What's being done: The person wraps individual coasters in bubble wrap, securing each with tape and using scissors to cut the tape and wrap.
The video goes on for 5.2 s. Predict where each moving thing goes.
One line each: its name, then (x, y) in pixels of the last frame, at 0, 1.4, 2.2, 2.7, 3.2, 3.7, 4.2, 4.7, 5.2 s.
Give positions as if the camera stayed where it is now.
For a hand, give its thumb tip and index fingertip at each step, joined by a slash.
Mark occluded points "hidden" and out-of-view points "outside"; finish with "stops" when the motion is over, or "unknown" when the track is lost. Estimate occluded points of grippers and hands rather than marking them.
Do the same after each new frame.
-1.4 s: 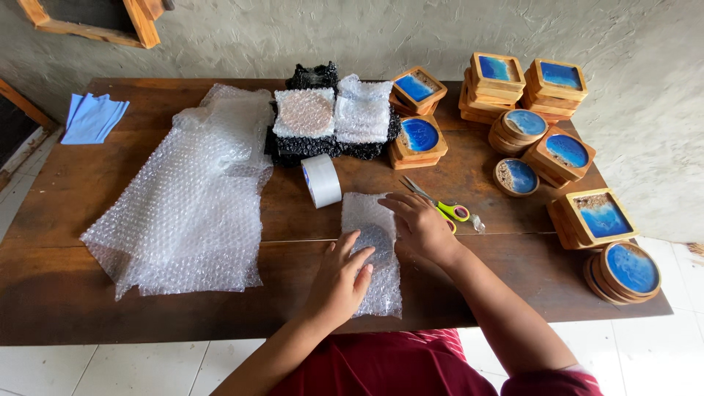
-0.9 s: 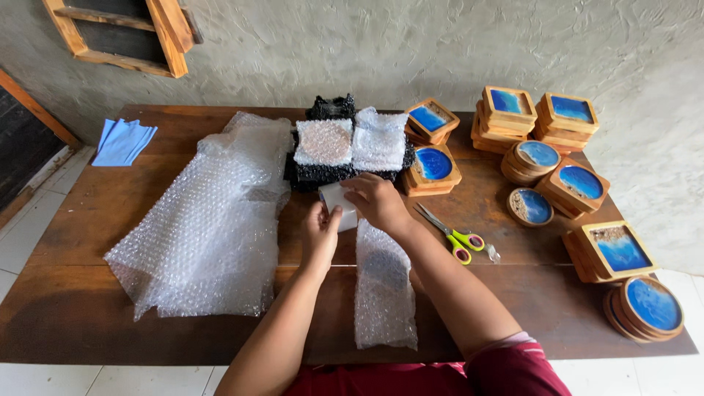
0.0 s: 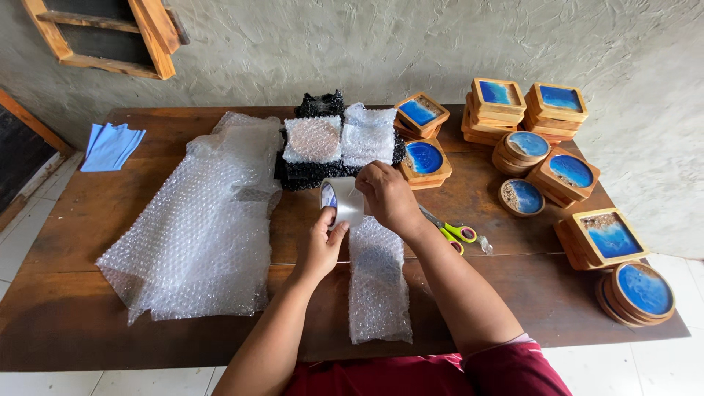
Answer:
roll of clear tape: (342, 201) (345, 224) (342, 228) (340, 235) (339, 240) (336, 245) (337, 242) stops
green-handled scissors: (445, 229) (445, 229) (443, 227) (443, 225) (395, 224) (374, 221) (377, 221) (420, 216) (441, 231)
left hand: (347, 222)/(346, 216) (343, 206)/(343, 206) (339, 202)/(339, 207) (334, 201)/(336, 206) (340, 208)/(342, 208) (338, 207)/(342, 208) (338, 205)/(340, 205) (334, 197)/(335, 199) (332, 189)/(334, 191)
right hand: (355, 185)/(360, 185) (347, 200)/(347, 194) (455, 244)/(452, 229) (462, 240)/(459, 225) (421, 243)/(399, 209) (396, 237)/(373, 203) (395, 226)/(375, 208) (431, 234)/(421, 208) (453, 243)/(457, 237)

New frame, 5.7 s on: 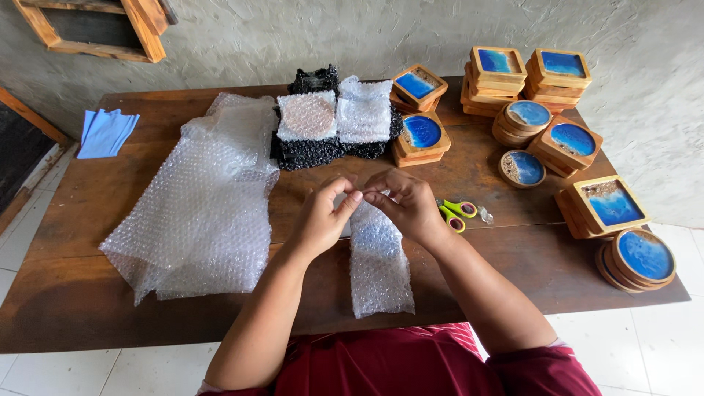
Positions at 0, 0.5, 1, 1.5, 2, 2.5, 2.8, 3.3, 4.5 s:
roll of clear tape: (343, 218) (334, 210) (326, 178) (320, 188) stops
left hand: (359, 192)/(355, 199) (360, 231)/(304, 186) (342, 197)/(312, 159) (379, 243)/(379, 237) (387, 249)/(381, 233) (388, 248)/(379, 228) (379, 244)/(378, 229) (378, 248)/(372, 249) (370, 264)/(375, 250)
right hand: (362, 195)/(364, 191) (412, 179)/(413, 180) (401, 191)/(398, 200) (395, 196)/(392, 213) (385, 192)/(382, 209) (385, 181)/(388, 176) (380, 187)/(371, 193) (390, 200)/(375, 201) (381, 239)/(384, 242)

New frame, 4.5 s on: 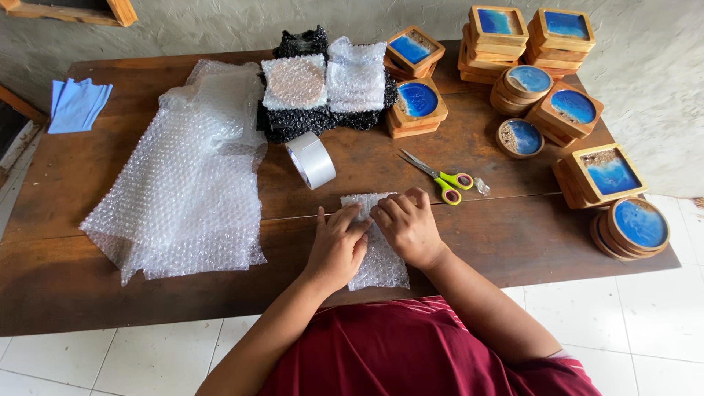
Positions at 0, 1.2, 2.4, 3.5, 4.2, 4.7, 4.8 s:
green-handled scissors: (439, 178) (439, 178) (439, 178) (439, 178) (439, 178) (432, 162) (433, 167)
blue coaster in bubble wrap: (374, 240) (375, 240) (381, 244) (374, 205) stops
left hand: (365, 239)/(370, 224) (361, 241)/(372, 219) (366, 226)/(358, 207) (378, 202)/(368, 198) (318, 185)/(312, 189) (314, 153)/(313, 142) (314, 155)/(314, 144)
right hand: (376, 213)/(379, 215) (400, 238)/(384, 240) (389, 222)/(391, 209) (372, 216)/(374, 193) (389, 191)/(402, 155) (432, 177)/(434, 164) (445, 179)/(448, 173)

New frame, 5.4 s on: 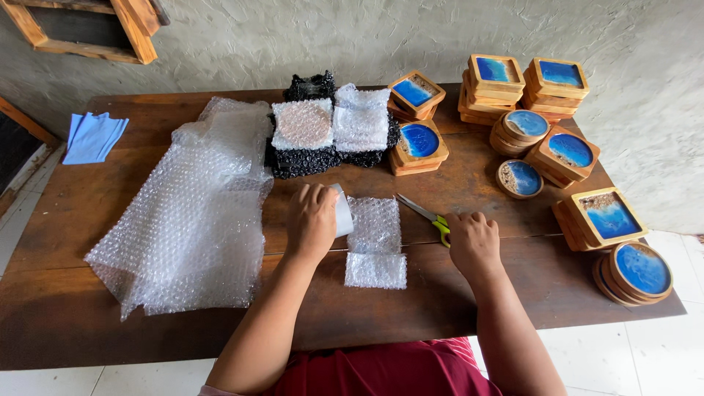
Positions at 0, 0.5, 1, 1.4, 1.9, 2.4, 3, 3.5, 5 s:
roll of clear tape: (338, 210) (340, 213) (338, 217) (337, 217) (337, 224) (330, 228) stops
green-handled scissors: (436, 221) (382, 188) (366, 200) (364, 208) (367, 200) (388, 207) (374, 199) (376, 197) (379, 197)
left hand: (333, 195)/(332, 200) (337, 195)/(334, 199) (333, 188)/(331, 191) (332, 180)/(333, 188) (338, 188)/(338, 194) (339, 188)/(338, 191) (340, 188)/(338, 191) (340, 186)/(338, 190) (333, 181)/(332, 188)
right hand: (451, 237)/(451, 223) (363, 208)/(378, 191) (350, 218)/(359, 199) (349, 225)/(356, 205) (376, 228)/(371, 196) (413, 219)/(389, 192) (395, 213)/(374, 190) (401, 202)/(377, 186) (403, 207)/(377, 183)

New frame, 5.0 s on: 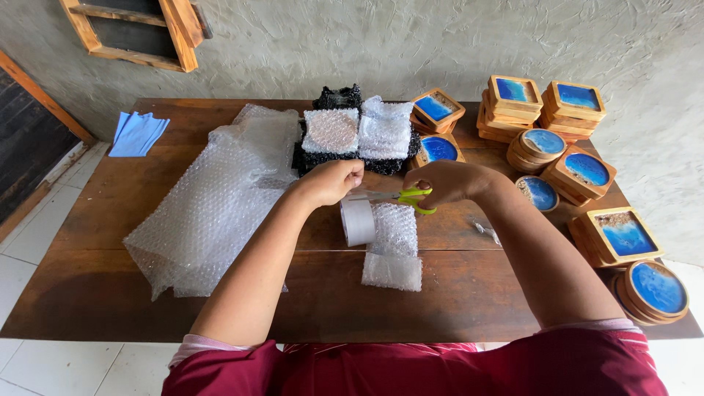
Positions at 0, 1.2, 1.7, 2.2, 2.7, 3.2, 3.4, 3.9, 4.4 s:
roll of clear tape: (357, 220) (370, 197) stops
green-handled scissors: (400, 197) (456, 219) (462, 222) stops
left hand: (358, 180)/(356, 187) (358, 173)/(349, 169) (396, 221)/(392, 222) (406, 232)/(405, 241) (396, 231)/(397, 234) (410, 251)/(400, 238) (412, 255)/(396, 238) (391, 243)/(390, 243) (387, 249)/(373, 230)
right hand: (421, 208)/(398, 185) (467, 238)/(473, 230) (414, 225)/(411, 226) (407, 234)/(409, 234) (441, 208)/(438, 213) (424, 210)/(415, 224) (415, 211)/(410, 228) (429, 209)/(412, 230) (432, 210)/(413, 239)

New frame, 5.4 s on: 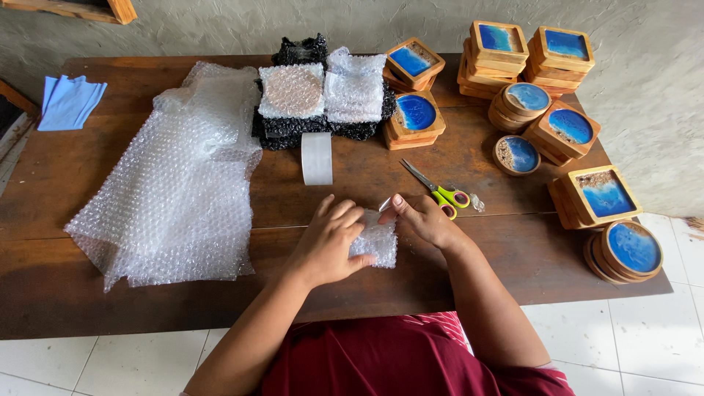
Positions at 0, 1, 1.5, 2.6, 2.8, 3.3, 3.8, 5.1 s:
blue coaster in bubble wrap: (373, 238) (373, 224) (373, 224) (368, 222) (369, 222) (370, 223) (371, 223) (360, 154)
left hand: (372, 254)/(362, 231) (380, 252)/(373, 220) (380, 252)/(372, 220) (377, 249)/(368, 217) (376, 251)/(368, 217) (374, 256)/(370, 217) (373, 256)/(366, 226) (361, 228)/(355, 202)
right hand: (389, 194)/(378, 218) (390, 211)/(394, 218) (374, 201)/(379, 199) (372, 226)/(377, 226) (372, 237)/(376, 231) (379, 248)/(377, 236) (382, 227)/(384, 218) (379, 154)/(387, 149)

